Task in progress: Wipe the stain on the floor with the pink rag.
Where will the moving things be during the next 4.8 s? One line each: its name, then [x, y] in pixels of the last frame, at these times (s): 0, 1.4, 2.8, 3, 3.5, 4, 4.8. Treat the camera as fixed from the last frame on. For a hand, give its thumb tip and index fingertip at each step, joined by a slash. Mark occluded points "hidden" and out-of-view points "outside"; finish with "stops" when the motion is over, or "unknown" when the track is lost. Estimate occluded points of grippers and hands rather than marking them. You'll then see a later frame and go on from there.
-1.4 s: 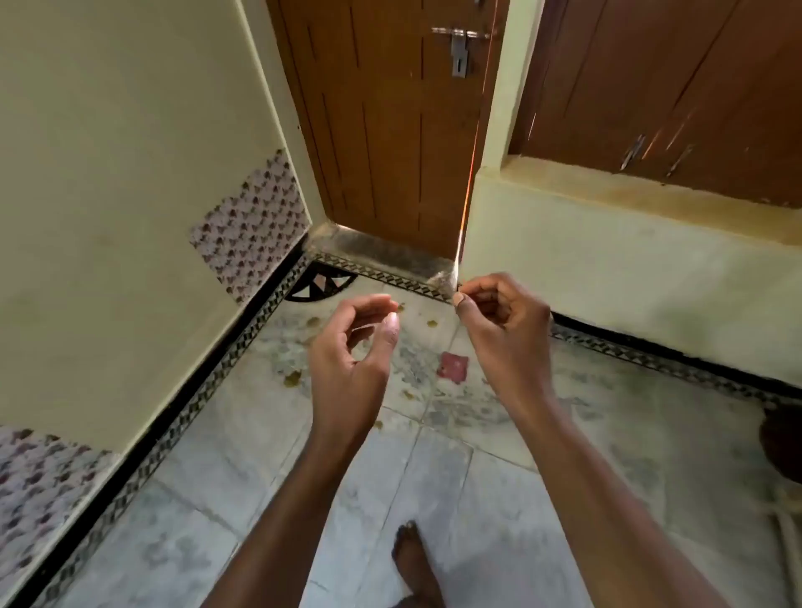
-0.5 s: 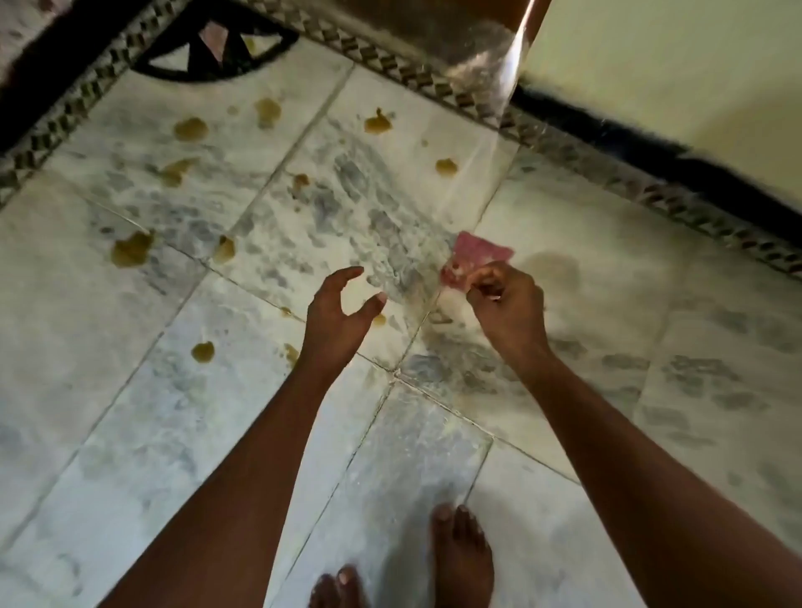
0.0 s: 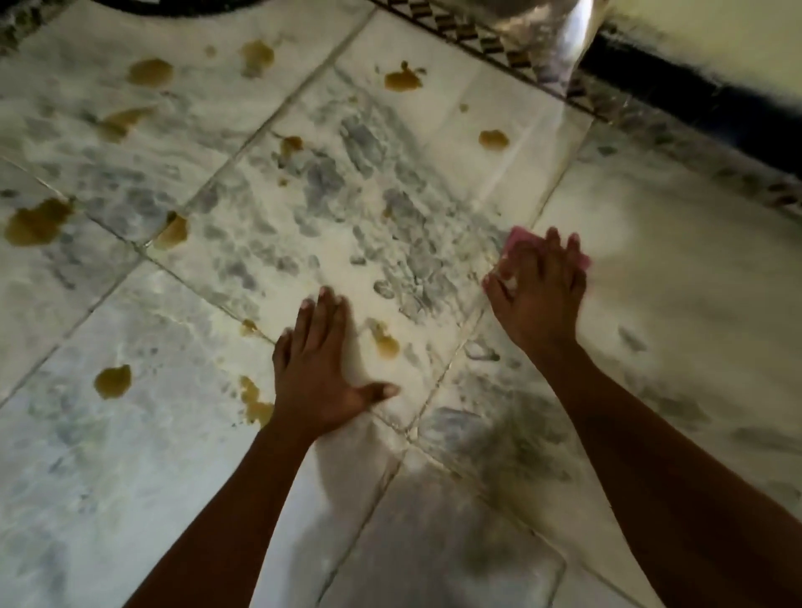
pink rag: [543, 261] [368, 378] [299, 398] [271, 339] [211, 355] [139, 356] [194, 310]
left hand: [402, 381]/[336, 291] [235, 447]/[166, 413] [125, 474]/[59, 464] [55, 466]/outside [43, 467]/outside [48, 467]/outside [45, 467]/[1, 459]
right hand: [495, 279]/[526, 250] [340, 405]/[334, 352] [277, 441]/[254, 387] [224, 368]/[233, 312] [175, 392]/[173, 333] [113, 399]/[91, 349] [135, 333]/[151, 278]

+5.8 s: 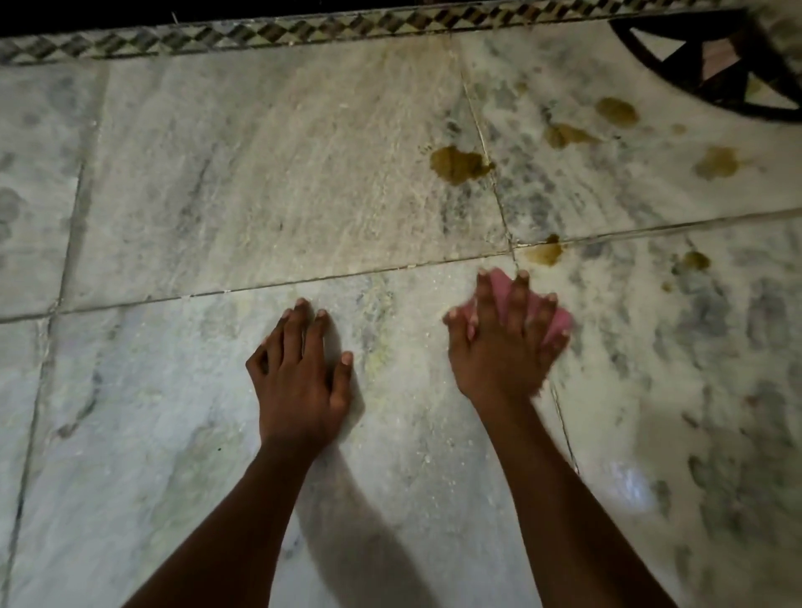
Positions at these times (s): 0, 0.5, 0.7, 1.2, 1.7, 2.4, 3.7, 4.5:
pink rag: [510, 320] [530, 296] [464, 311] [476, 281] [468, 258] [493, 197] [484, 145] [438, 206]
left hand: [342, 354]/[318, 315] [379, 262]/[367, 226] [381, 247]/[370, 215] [375, 241]/[369, 213] stops
right hand: [456, 314]/[490, 276] [481, 286]/[517, 254] [424, 334]/[431, 279] [428, 302]/[449, 252] [419, 278]/[447, 231] [448, 191]/[493, 167] [440, 128]/[485, 110] [417, 230]/[417, 185]

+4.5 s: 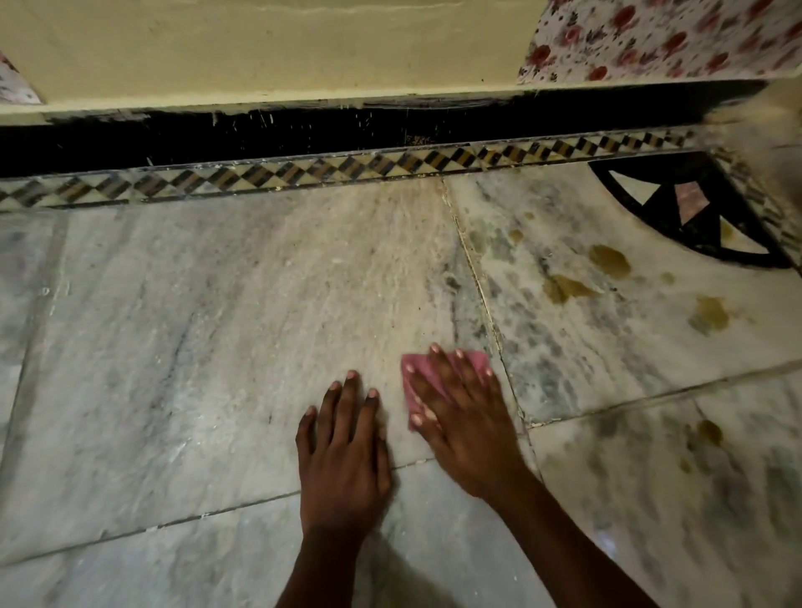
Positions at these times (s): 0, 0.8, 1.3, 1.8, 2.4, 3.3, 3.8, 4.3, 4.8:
pink rag: [446, 386] [456, 358] [464, 326] [451, 279] [482, 252] [445, 231] [452, 200] [425, 191] [468, 187]
left hand: [376, 434]/[367, 391] [373, 437]/[367, 394] [380, 307]/[367, 276] stops
right hand: [425, 413]/[422, 362] [413, 374]/[432, 328] [421, 338]/[436, 293] [415, 296]/[421, 253] [451, 270]/[462, 232] [425, 246]/[433, 216] [430, 215]/[438, 188] [395, 204]/[412, 173] [436, 190]/[457, 166]

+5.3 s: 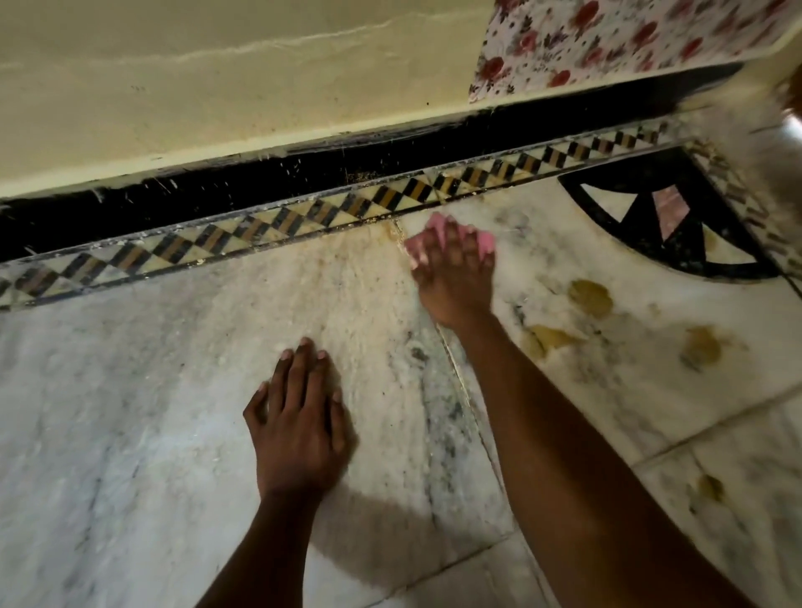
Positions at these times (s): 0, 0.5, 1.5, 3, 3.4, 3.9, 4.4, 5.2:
pink rag: [449, 247] [466, 285] [454, 310] [535, 351] [554, 388] [615, 376] [636, 408] [741, 549]
left hand: [331, 398]/[316, 355] [330, 395]/[316, 353] [331, 395]/[316, 353] [333, 398]/[317, 356] [397, 414]/[385, 367] [466, 415]/[449, 373] [474, 415]/[451, 374] [604, 530]/[588, 468]
right hand: [418, 257]/[438, 223] [454, 301]/[459, 266] [468, 302]/[474, 309] [490, 353]/[505, 311] [510, 398]/[512, 356] [580, 368]/[587, 329] [598, 393]/[609, 355] [693, 512]/[715, 475]

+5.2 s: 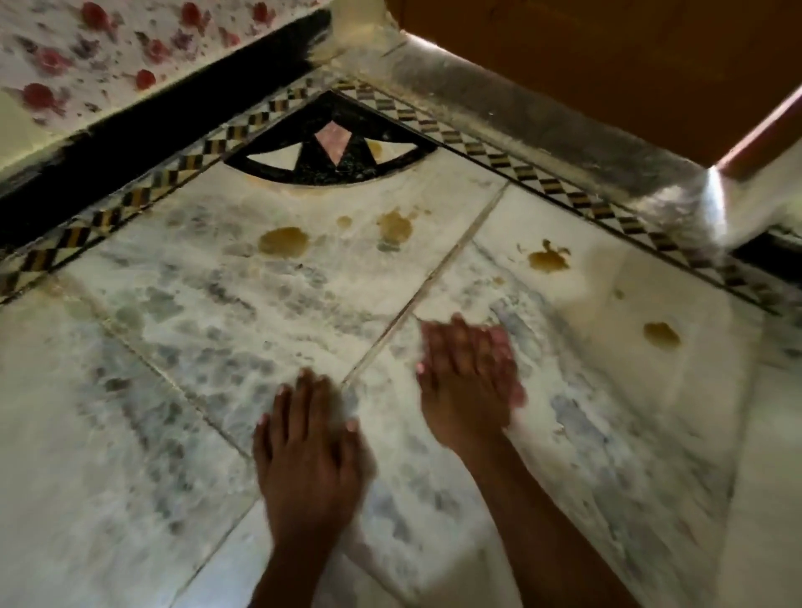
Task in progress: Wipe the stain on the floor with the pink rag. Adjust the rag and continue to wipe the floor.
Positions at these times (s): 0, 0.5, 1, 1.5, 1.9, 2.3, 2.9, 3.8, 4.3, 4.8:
pink rag: [471, 362] [541, 394] [606, 431] [598, 423] [619, 391] [674, 375] [600, 358] [640, 361] [535, 402] [554, 435]
left hand: [349, 424]/[320, 381] [348, 427]/[319, 386] [423, 397]/[404, 346] [430, 389]/[411, 352] [428, 390]/[411, 350] [427, 391]/[411, 353] [427, 390]/[409, 353] [428, 393]/[413, 354] [427, 400]/[425, 367] [515, 411]/[481, 439]
right hand: [424, 359]/[431, 318] [489, 398]/[503, 352] [559, 430]/[542, 391] [563, 443]/[565, 393] [571, 396]/[592, 352] [640, 356]/[661, 337] [566, 357]/[571, 319] [603, 357]/[606, 327] [568, 376]/[527, 366] [573, 377]/[571, 375]

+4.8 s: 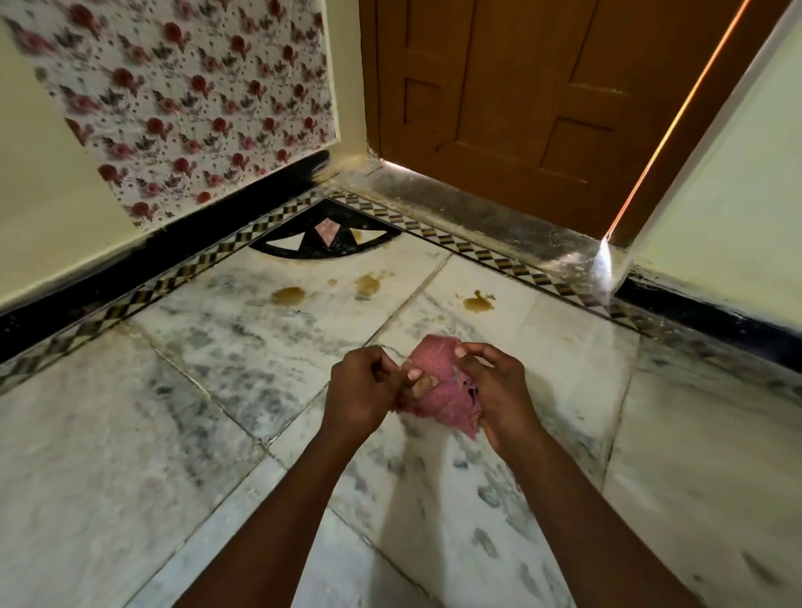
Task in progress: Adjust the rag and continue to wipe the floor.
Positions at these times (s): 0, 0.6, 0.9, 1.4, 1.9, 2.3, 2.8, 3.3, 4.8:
pink rag: [442, 384] [441, 362] [422, 406] [428, 422] [413, 431] [426, 322] [406, 353] [388, 328] [307, 276]
left hand: [418, 369]/[396, 383] [432, 297]/[439, 295] [370, 301]/[375, 306] [395, 392]/[385, 390] [388, 404]/[389, 390] [396, 318]/[395, 314] [280, 360]/[277, 349] [231, 356]/[211, 340] [206, 357]/[190, 341]
right hand: [453, 349]/[453, 349] [429, 417]/[423, 374] [433, 369]/[415, 365] [422, 401]/[413, 392] [425, 417]/[433, 392] [442, 320]/[446, 312] [387, 358]/[400, 336] [362, 338]/[383, 309] [277, 273]/[299, 256]

